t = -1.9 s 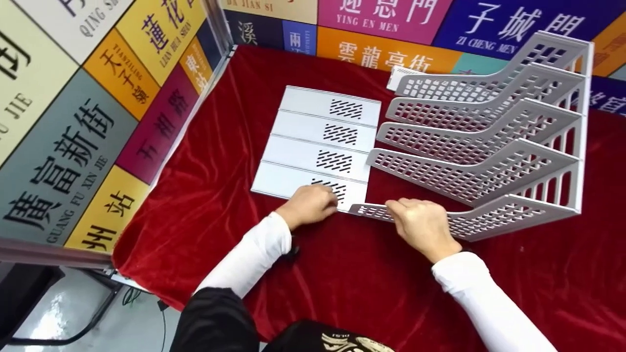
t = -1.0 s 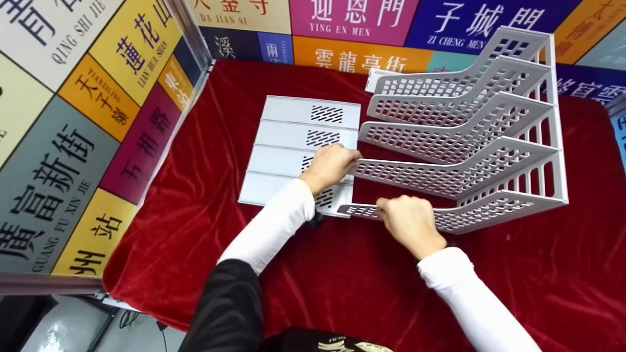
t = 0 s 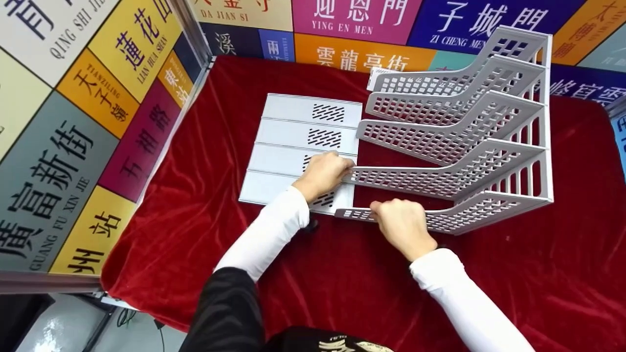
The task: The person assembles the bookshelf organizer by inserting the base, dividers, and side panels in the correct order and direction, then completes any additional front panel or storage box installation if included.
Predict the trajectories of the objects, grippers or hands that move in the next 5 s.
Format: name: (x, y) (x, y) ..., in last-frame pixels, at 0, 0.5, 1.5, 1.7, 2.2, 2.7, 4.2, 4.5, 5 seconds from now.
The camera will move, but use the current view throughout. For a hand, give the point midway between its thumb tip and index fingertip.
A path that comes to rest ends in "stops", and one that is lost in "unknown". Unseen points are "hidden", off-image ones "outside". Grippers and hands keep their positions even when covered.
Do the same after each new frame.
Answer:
left hand: (356, 168) (355, 168) (356, 170) (356, 170) (356, 172) (366, 163) (367, 142) (376, 125) (373, 102)

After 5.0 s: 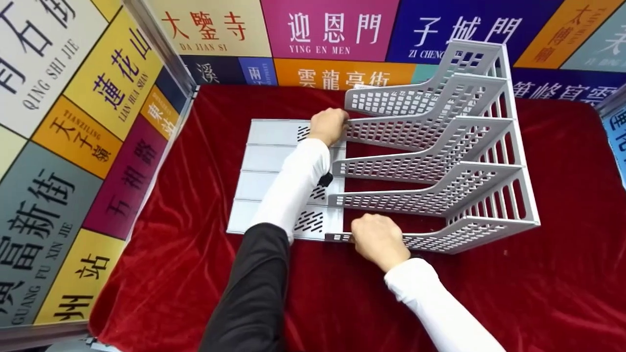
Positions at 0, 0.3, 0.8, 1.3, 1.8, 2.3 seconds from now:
left hand: (354, 122) (351, 127) (346, 131) (342, 141) (330, 165) (333, 146)

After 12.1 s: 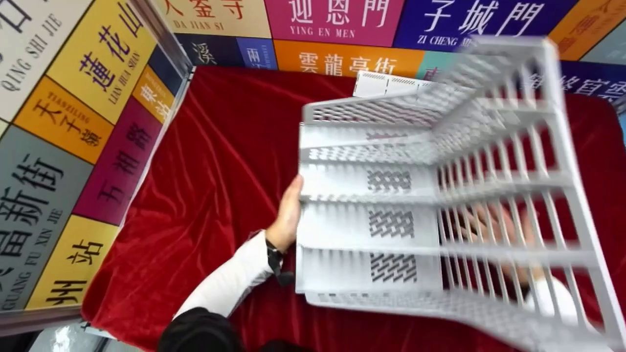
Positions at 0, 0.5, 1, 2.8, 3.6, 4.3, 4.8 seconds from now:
gray perforated divider rack: hidden (448, 155) (406, 158) (374, 169) (367, 162) stops
gray slotted base plate: hidden (366, 197) (327, 186) (317, 176) (317, 162) (316, 171) (315, 170)
long gray front panel: (396, 87) (396, 87) (396, 87) (396, 87) (415, 87) (422, 90) (416, 92)

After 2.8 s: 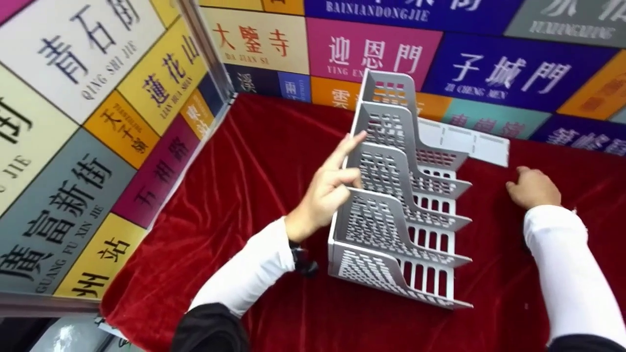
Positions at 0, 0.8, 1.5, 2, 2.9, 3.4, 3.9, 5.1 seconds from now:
gray slotted base plate: (341, 200) (342, 188) (340, 196) (340, 195) (341, 196) stops
long gray front panel: (455, 140) (442, 127) (448, 130) (442, 131) (480, 175) (484, 220) (492, 304) (472, 294)
right hand: (512, 167) (491, 146) (483, 155) (478, 148) (525, 177) unknown

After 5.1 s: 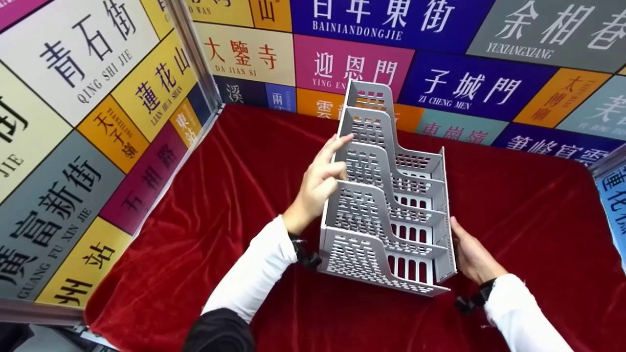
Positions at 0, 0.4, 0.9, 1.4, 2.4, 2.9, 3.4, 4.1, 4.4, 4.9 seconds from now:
long gray front panel: (444, 215) (445, 220) (479, 211) (476, 215) (465, 213) (465, 213) (467, 209) (460, 211) stops
right hand: (445, 218) (451, 224) (490, 211) (493, 208) (482, 205) (479, 202) (479, 196) (473, 202) stops

